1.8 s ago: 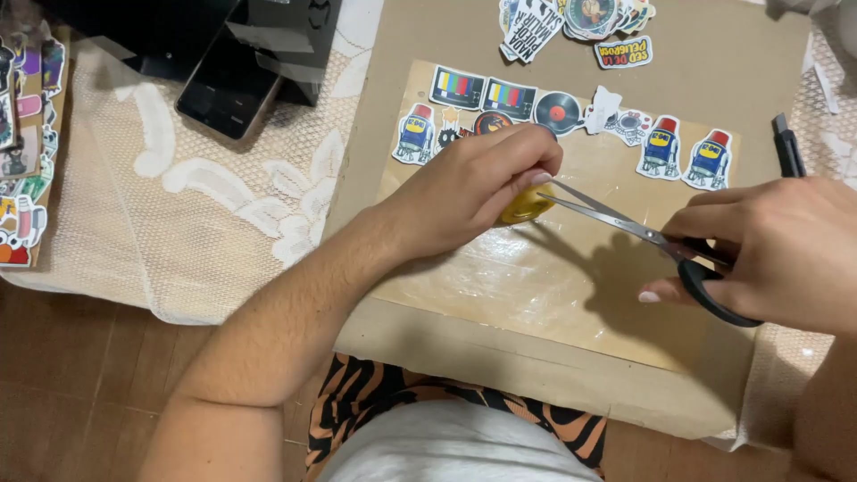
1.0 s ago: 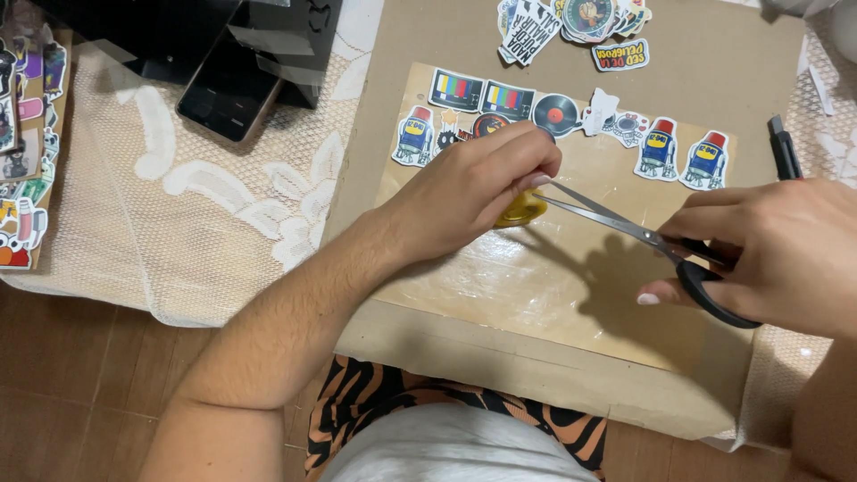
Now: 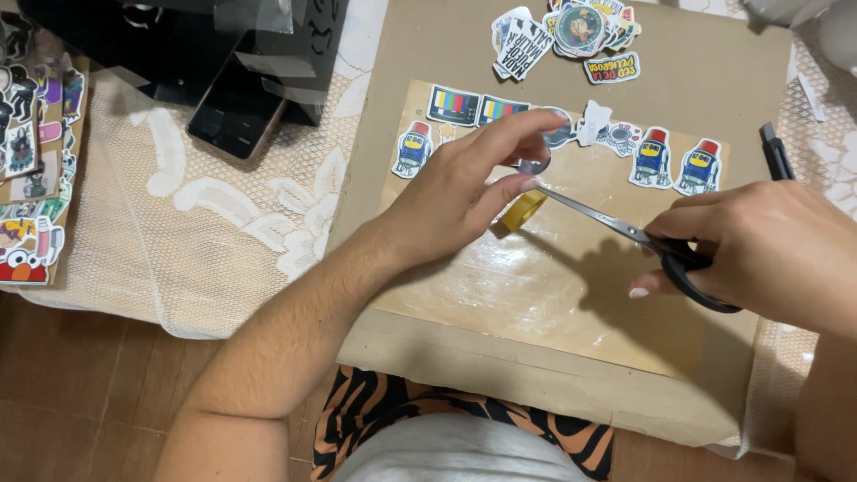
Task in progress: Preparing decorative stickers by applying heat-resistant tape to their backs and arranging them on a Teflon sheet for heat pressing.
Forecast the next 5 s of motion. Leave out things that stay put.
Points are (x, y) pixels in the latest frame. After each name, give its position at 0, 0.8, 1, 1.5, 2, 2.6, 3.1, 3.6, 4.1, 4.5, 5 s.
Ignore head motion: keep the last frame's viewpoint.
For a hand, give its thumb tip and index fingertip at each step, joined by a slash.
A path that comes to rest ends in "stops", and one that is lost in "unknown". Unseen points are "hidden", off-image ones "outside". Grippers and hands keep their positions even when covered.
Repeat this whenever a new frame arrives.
black-handled scissors: (648, 240) (650, 232) (662, 203) (615, 211) (596, 183) (688, 227) (645, 262) (640, 251) (640, 246) (638, 245) (641, 237)
yellow tape roll: (521, 210) (523, 208) (531, 184) (543, 209) (542, 224) (517, 212) (521, 215) (518, 216) (521, 221) (514, 216) (517, 209)
left hand: (530, 180)/(558, 124) (525, 182)/(553, 118) (517, 172)/(537, 95) (536, 196)/(557, 100) (546, 192)/(543, 95) (526, 188)/(541, 85) (535, 189)/(546, 81) (536, 186)/(545, 84) (533, 188)/(545, 86) (534, 186)/(542, 82) (527, 184)/(536, 74)
right hand: (635, 287)/(665, 247) (636, 274)/(665, 236) (628, 243)/(666, 211) (542, 222)/(582, 229) (541, 220)/(566, 214) (663, 294)/(691, 251) (626, 325)/(672, 278) (628, 308)/(659, 263) (629, 299)/(659, 254) (628, 296)/(659, 252) (628, 284)/(658, 245)

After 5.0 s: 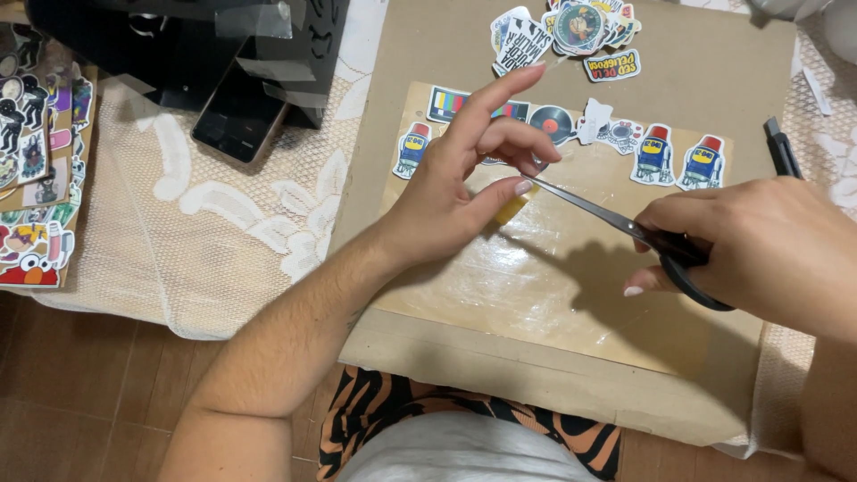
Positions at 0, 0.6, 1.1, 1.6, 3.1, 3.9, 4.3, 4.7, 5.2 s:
black-handled scissors: (640, 233) (658, 237) (637, 235) (610, 235) (576, 232) stops
yellow tape roll: (512, 206) (515, 207) (511, 211) (500, 210) (498, 190) stops
round green sticker with white back: (578, 25) (578, 25) (578, 25) (578, 25) hidden (576, 45) (589, 49) (551, 111) (528, 145)
left hand: (524, 181)/(530, 72) (528, 185)/(512, 49) (534, 185)/(506, 47) (506, 140)/(434, 13) (451, 121)/(377, 23) (465, 126)/(394, 34) (456, 121)/(390, 27) (468, 119)/outside (493, 144)/(386, 10)
right hand: (628, 281)/(659, 241) (643, 286)/(684, 248) (630, 282)/(661, 239) (616, 279)/(618, 234) (600, 38)/(601, 56) (582, 66)/(581, 52) (600, 67)/(601, 53) (568, 142)/(565, 161) (501, 199)/(533, 147)

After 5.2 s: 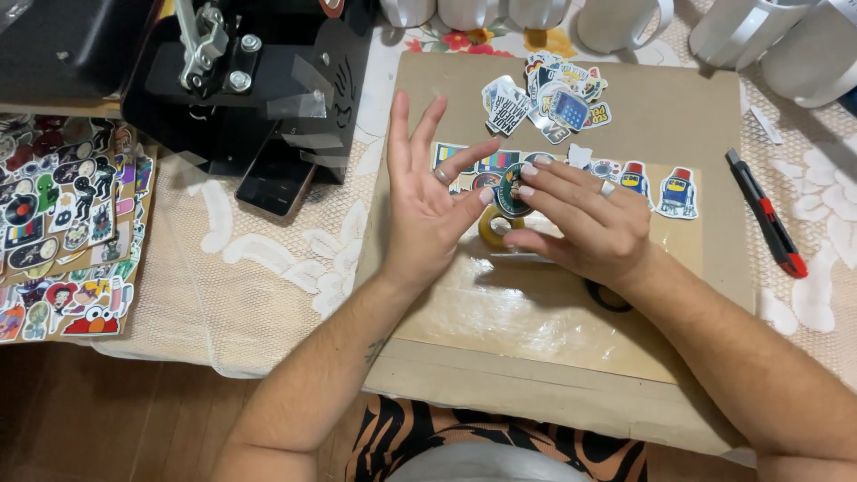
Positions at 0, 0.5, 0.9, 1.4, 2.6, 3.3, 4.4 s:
round green sticker with white back: (517, 190) (554, 166) (555, 159) (519, 185) (517, 189) (512, 197) (650, 120)
blue smartphone sticker: hidden (512, 199) (495, 213) stops
left hand: (491, 190)/(400, 97) (482, 194)/(404, 95) (490, 189)/(417, 86) (506, 195)/(412, 98) (514, 199)/(446, 109) (502, 188)/(417, 98) (496, 191)/(458, 110)
right hand: (502, 234)/(524, 190) (574, 160)/(570, 160) (573, 152)/(562, 159) (530, 185)/(517, 185) (512, 201)/(512, 191) (512, 202)/(508, 194) (663, 104)/(681, 72)

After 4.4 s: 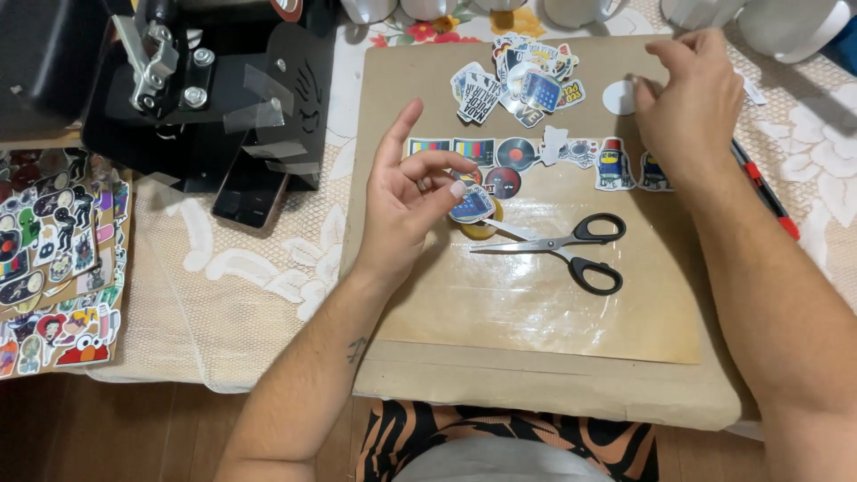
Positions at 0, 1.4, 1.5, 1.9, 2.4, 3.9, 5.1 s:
blue smartphone sticker: (537, 90) (541, 96) (536, 94) (524, 120) (503, 165) hidden (517, 249)
oblong white-backed sticker: hidden hidden hidden hidden (497, 158) (469, 212) (477, 195)
left hand: (461, 186)/(417, 106) (442, 173)/(366, 104) (438, 171)/(360, 103) (438, 174)/(366, 104) (463, 180)/(406, 109) (460, 200)/(443, 134) (466, 194)/(430, 127)
right hand: (635, 79)/(651, 45) (526, 126)/(531, 67) (517, 127)/(534, 57) (562, 77)/(550, 48) (525, 175)/(538, 107) (506, 216)/(512, 219) (492, 209)/(492, 205)

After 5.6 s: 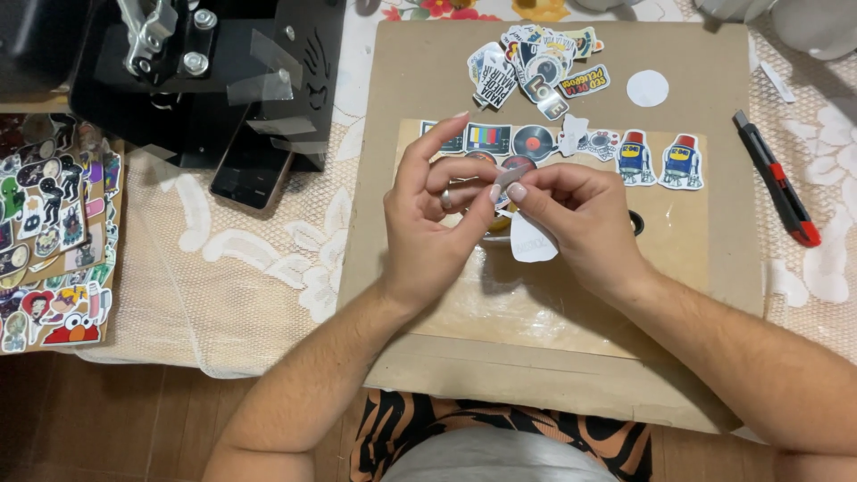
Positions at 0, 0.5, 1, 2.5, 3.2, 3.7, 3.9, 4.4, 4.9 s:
blue smartphone sticker: (533, 238) (533, 238) (533, 238) (508, 162) (519, 168) (498, 181) (567, 99) (688, 83) (688, 83)
oblong white-backed sticker: (506, 186) (494, 178) (486, 176) (683, 64) stops
left hand: (493, 193)/(457, 118) (475, 179)/(427, 111) (481, 177)/(407, 93) (501, 178)/(505, 159) (487, 178)/(502, 160) (500, 177)/(490, 159) (453, 143)/(463, 127) (497, 229)/(496, 143) (478, 234)/(488, 157)
right hand: (508, 191)/(509, 191) (501, 204)/(508, 192) (512, 205)/(506, 200) (526, 175)/(534, 145) (525, 174)/(556, 137) (508, 189)/(524, 161) (581, 109)/(602, 80) (546, 253)/(540, 215) (552, 256)/(547, 236)

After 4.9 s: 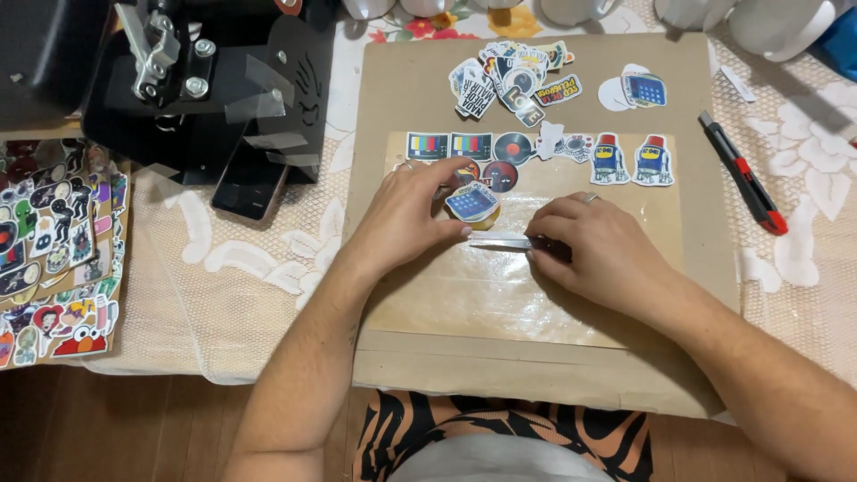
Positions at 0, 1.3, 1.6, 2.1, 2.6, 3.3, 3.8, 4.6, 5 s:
black-handled scissors: (546, 245) (654, 203) (604, 205) (593, 222) (596, 224) (599, 219) (602, 220) (617, 221) (613, 247)
yellow tape roll: (479, 210) (492, 200) (508, 203) (524, 216) (533, 217) (540, 215) (538, 212) (546, 215) (517, 227)
blue smartphone sticker: (471, 202) (557, 217) (561, 221) hidden hidden hidden hidden (571, 202) (571, 202)
left hand: (464, 235)/(470, 163) (487, 226)/(484, 122) (500, 230)/(442, 126) (509, 236)/(453, 164) (514, 240)/(458, 169) (509, 233)/(497, 191) (513, 238)/(503, 196) (524, 250)/(520, 192) (505, 218)/(516, 195)
right hand: (535, 255)/(531, 236) (587, 205)/(580, 211) (544, 212)/(533, 192) (531, 240)/(524, 217) (536, 239)/(523, 224) (527, 247)/(537, 232) (534, 246)/(536, 229) (522, 251)/(543, 232) (522, 244)/(529, 234)

